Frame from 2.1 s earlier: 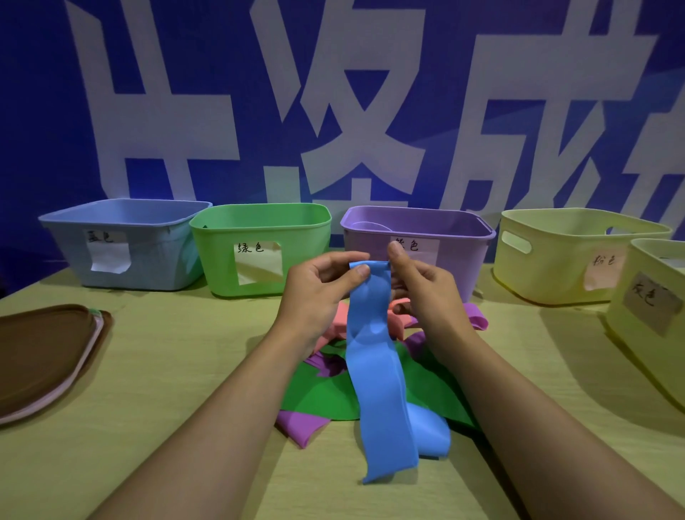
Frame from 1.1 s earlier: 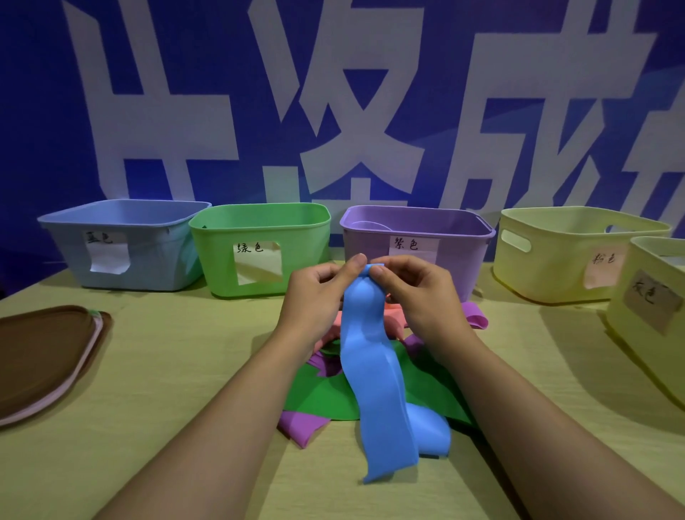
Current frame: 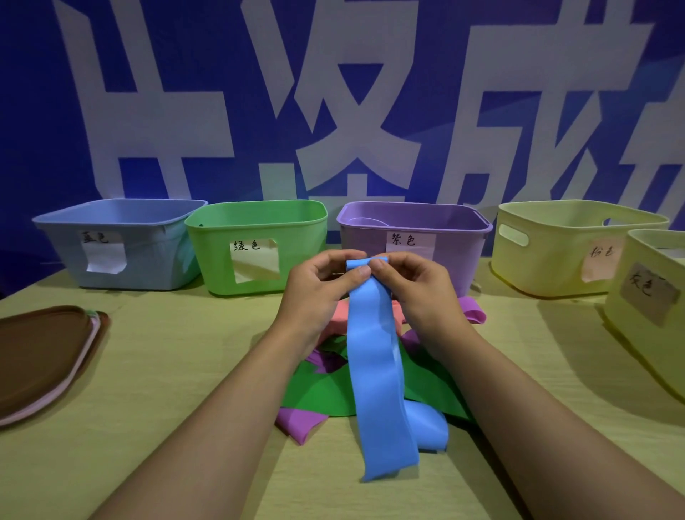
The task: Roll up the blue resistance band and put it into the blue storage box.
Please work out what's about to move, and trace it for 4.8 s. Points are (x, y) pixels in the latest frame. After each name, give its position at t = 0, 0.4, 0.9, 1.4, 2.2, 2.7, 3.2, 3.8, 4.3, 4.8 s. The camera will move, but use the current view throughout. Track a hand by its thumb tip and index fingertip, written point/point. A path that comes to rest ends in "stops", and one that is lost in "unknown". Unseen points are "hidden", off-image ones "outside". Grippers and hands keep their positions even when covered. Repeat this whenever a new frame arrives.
blue resistance band: (377, 367) (373, 365) (377, 359) (374, 345) (377, 337) (373, 319) (372, 321) (381, 318) (379, 313) (376, 305)
left hand: (369, 271)/(364, 259) (365, 254)/(369, 269) (367, 258)/(361, 262) (367, 258)/(362, 256) (371, 266)/(369, 264) (372, 269)/(363, 256) (363, 255)/(365, 262) (372, 273)/(367, 260) (367, 253)/(378, 271) (362, 261)/(364, 261)
right hand: (377, 265)/(371, 264) (371, 264)/(367, 262) (376, 252)/(369, 269) (377, 262)/(370, 257) (379, 243)/(378, 283) (378, 258)/(371, 260) (375, 256)/(368, 256) (377, 249)/(374, 276) (378, 252)/(376, 266) (373, 258)/(371, 256)

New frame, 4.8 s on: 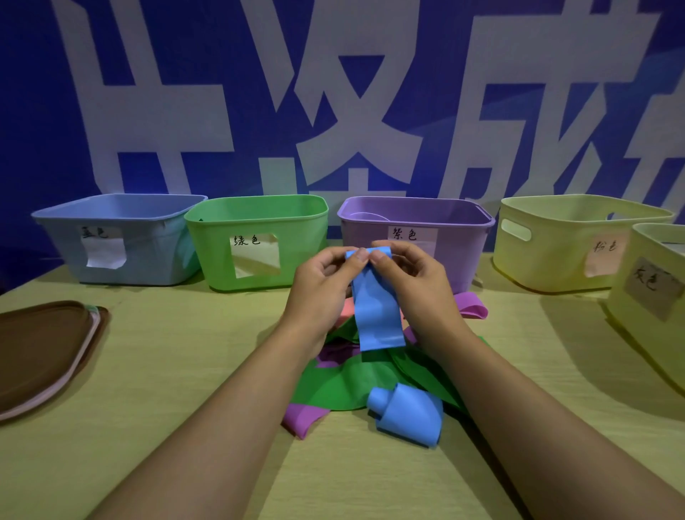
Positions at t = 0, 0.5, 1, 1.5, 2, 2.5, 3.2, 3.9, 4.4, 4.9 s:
blue resistance band: (377, 300) (379, 295) (370, 288) (376, 289) (380, 283) (370, 281) (377, 278) (377, 264) (362, 258) (366, 259)
left hand: (363, 255)/(365, 256) (372, 267)/(369, 253) (371, 242)/(374, 261) (370, 264)/(371, 263) (375, 270)/(371, 256) (365, 247)/(373, 269) (369, 269)/(371, 268) (364, 256)/(374, 264) (356, 254)/(360, 249) (362, 258)/(364, 241)
right hand: (374, 252)/(372, 250) (379, 244)/(375, 274) (375, 255)/(369, 256) (380, 238)/(379, 278) (380, 244)/(377, 274) (373, 257)/(372, 258) (381, 245)/(375, 278) (372, 262)/(371, 260) (380, 248)/(364, 252) (375, 252)/(360, 261)

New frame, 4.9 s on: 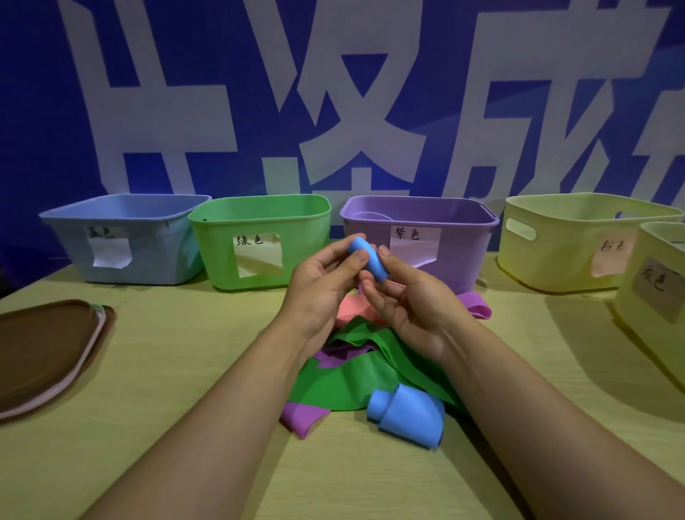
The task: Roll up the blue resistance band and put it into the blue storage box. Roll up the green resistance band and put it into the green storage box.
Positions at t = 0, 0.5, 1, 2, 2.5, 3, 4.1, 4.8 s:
blue resistance band: (368, 258) (352, 246) (285, 246) (157, 216) hidden hidden hidden hidden
green resistance band: (407, 356) (407, 356) (407, 356) (407, 356) (407, 356) (407, 356) (442, 372) (460, 343)
left hand: (364, 257)/(366, 241) (361, 242)/(366, 246) (283, 235)/(297, 246) (158, 197)/(146, 210) (169, 194)/(163, 203) (318, 298)/(309, 292) (375, 345)/(382, 329) (457, 332)/(436, 347)
right hand: (377, 252)/(362, 261) (358, 261)/(355, 250) (322, 266)/(318, 248) (211, 228)/(215, 228) (231, 233)/(237, 234) (327, 291)/(333, 288) (458, 427)/(467, 372) (446, 311)/(443, 309)

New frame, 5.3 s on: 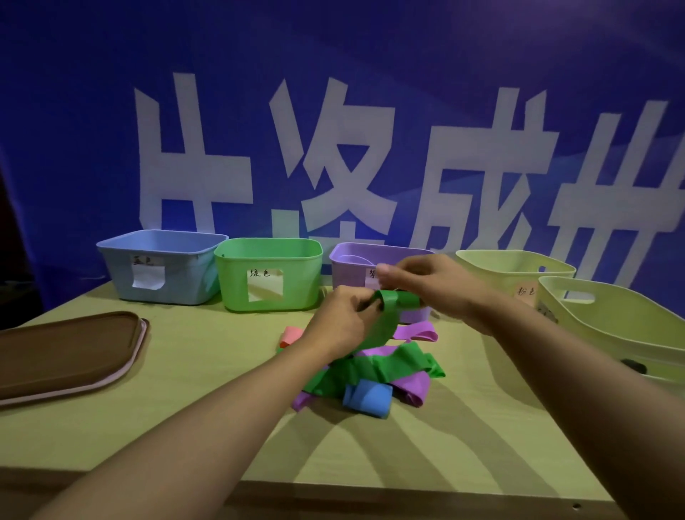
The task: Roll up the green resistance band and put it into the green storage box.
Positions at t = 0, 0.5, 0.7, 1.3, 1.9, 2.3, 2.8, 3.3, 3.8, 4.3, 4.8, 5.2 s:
green resistance band: (385, 316) (371, 309) (373, 308) (377, 281) (367, 358) (357, 373) (362, 399) stops
left hand: (379, 302)/(373, 323) (388, 279)/(392, 281) (391, 263)/(388, 256) (375, 138)/(371, 141) (360, 239)/(360, 239) (349, 273)/(351, 270) (349, 302)/(351, 297) (348, 291)/(350, 296) (349, 291)/(351, 292) (349, 298)/(350, 289) (347, 290)/(349, 297) (351, 298)/(350, 294)
right hand: (377, 267)/(378, 283) (392, 257)/(389, 267) (391, 250)/(386, 263) (380, 263)/(373, 264) (364, 332)/(356, 339) (351, 331)/(359, 309) (360, 283)/(355, 299) (356, 283)/(354, 306) (359, 283)/(355, 297) (359, 292)/(357, 289) (355, 297)/(354, 291) (360, 284)/(355, 307)

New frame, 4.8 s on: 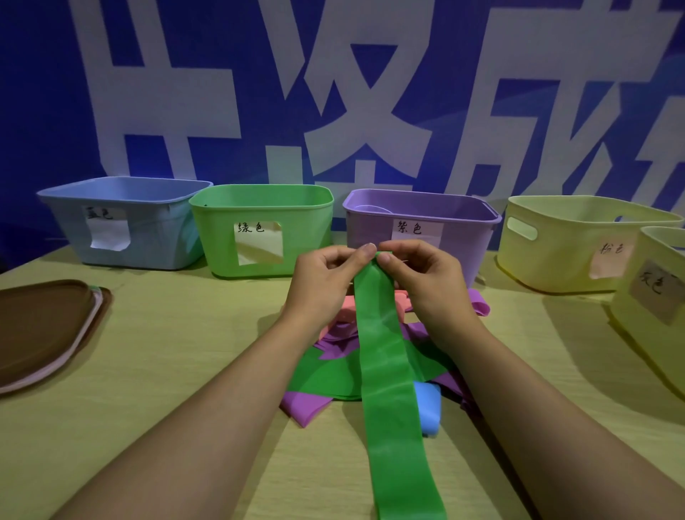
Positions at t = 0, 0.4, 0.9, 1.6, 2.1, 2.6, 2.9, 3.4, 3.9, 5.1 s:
green resistance band: (387, 386) (388, 387) (388, 386) (386, 380) (386, 368) (376, 361) (377, 357) (381, 348) (374, 338) (380, 319)
left hand: (371, 249)/(373, 258) (376, 260)/(375, 254) (376, 267)/(372, 251) (378, 256)/(375, 258) (376, 267)/(374, 255) (373, 247)/(373, 264) (375, 257)/(372, 258) (378, 266)/(377, 254) (374, 250)/(375, 265) (369, 251)/(373, 253)
right hand: (382, 259)/(380, 250) (390, 240)/(382, 273) (385, 255)/(380, 259) (399, 237)/(379, 269) (389, 250)/(382, 267) (382, 262)/(377, 257) (392, 241)/(377, 267) (387, 246)/(381, 273) (382, 260)/(376, 262) (384, 255)/(378, 270)

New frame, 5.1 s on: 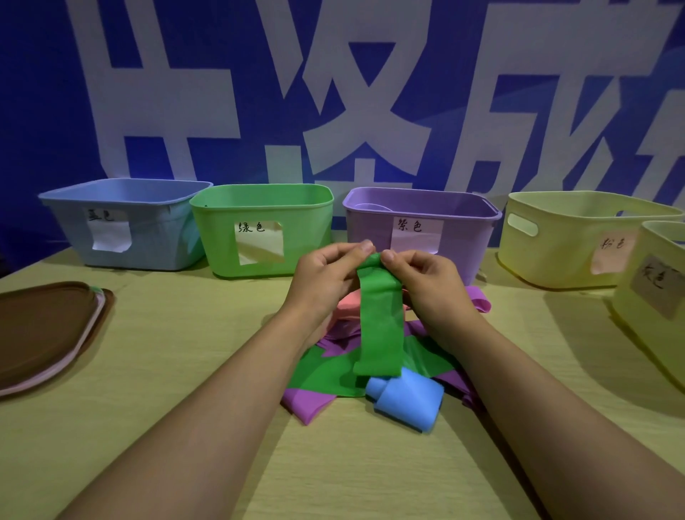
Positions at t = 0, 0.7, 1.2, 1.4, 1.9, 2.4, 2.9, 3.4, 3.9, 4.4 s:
green resistance band: (381, 316) (384, 315) (384, 311) (375, 303) (374, 301) (384, 300) (379, 292) (372, 291) (384, 291) (383, 281)
left hand: (369, 249)/(373, 251) (382, 260)/(377, 259) (375, 263)/(376, 259) (367, 246)/(374, 261) (370, 258)/(368, 265) (376, 265)/(376, 262) (376, 273)/(375, 258) (370, 251)/(372, 269) (382, 274)/(379, 269) (378, 274)/(378, 266)
right hand: (385, 253)/(379, 268) (387, 239)/(376, 270) (383, 252)/(377, 271) (384, 262)/(378, 265) (380, 266)/(373, 258) (383, 239)/(385, 288) (382, 260)/(376, 274) (376, 266)/(371, 260) (380, 245)/(376, 280) (384, 257)/(378, 275)

